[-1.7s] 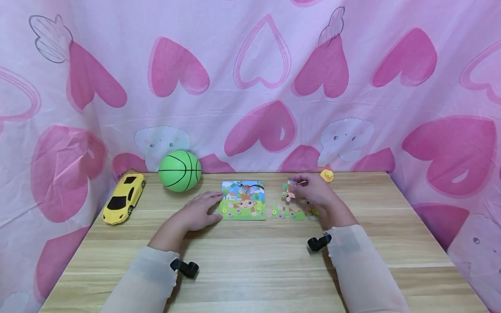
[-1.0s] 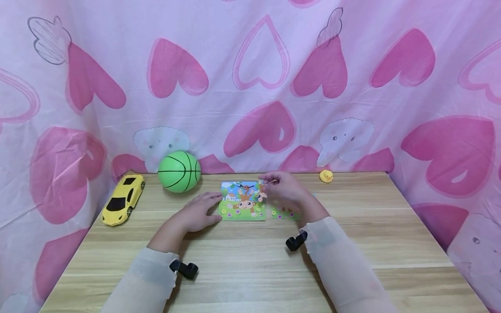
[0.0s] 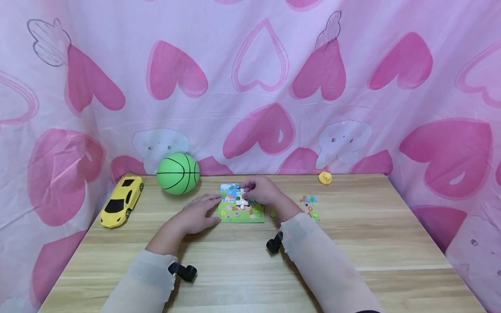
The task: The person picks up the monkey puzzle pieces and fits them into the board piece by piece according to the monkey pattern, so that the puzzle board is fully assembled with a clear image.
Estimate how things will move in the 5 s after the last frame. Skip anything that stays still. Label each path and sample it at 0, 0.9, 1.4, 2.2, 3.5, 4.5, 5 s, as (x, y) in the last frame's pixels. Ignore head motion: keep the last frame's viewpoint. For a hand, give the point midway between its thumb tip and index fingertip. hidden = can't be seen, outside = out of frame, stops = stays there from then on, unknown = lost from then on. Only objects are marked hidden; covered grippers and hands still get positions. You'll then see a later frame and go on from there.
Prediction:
puzzle piece with blue sky and bush: (308, 200) (308, 200) (308, 200) hidden (309, 201) (310, 197) (298, 194)
right hand: (241, 193) (240, 196) (239, 197) (275, 184) (312, 200) (312, 197) (301, 192)

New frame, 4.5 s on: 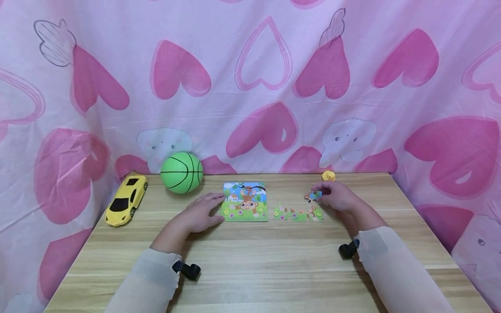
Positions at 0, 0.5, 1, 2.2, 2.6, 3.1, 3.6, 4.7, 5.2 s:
puzzle piece with blue sky and bush: (314, 196) (301, 193) (279, 195) (257, 197) stops
right hand: (316, 196) (304, 191) (282, 192) (256, 197) (255, 200) (256, 201) (256, 202) (283, 203) (282, 210)

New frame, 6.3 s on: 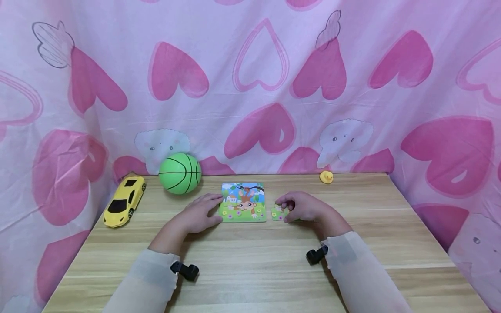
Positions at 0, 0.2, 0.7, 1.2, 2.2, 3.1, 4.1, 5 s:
green puzzle piece with yellow and purple flowers: (279, 213) (279, 213) (278, 210) (252, 207) (228, 210) stops
right hand: (281, 215) (281, 214) (279, 205) (253, 199) (229, 204) (229, 212) stops

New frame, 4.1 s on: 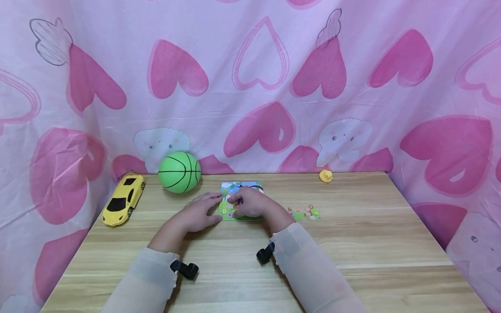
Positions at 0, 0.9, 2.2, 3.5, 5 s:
green puzzle piece with pink flower: (296, 215) (296, 215) (296, 215) (294, 213) (270, 207)
right hand: (229, 211) (229, 209) (271, 194) (295, 214) (271, 203)

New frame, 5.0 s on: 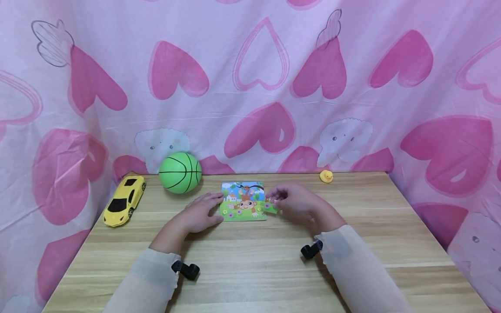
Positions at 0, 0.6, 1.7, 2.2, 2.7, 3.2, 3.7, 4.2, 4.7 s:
green puzzle piece with pink flower: (271, 208) (247, 209) (242, 213) stops
right hand: (272, 203) (248, 204) (241, 211) (242, 212) (242, 210) (269, 199) (299, 204) (316, 209) (316, 215)

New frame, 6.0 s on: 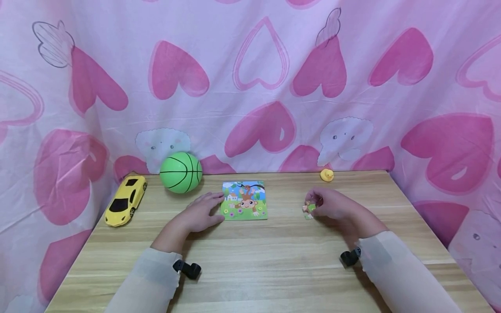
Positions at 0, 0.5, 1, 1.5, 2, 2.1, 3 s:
green puzzle piece with monkey hand: (309, 210) (286, 204) (264, 205) (256, 207) (257, 209) stops
right hand: (311, 209) (289, 200) (267, 198) (258, 200) (258, 204) (258, 205) (257, 209)

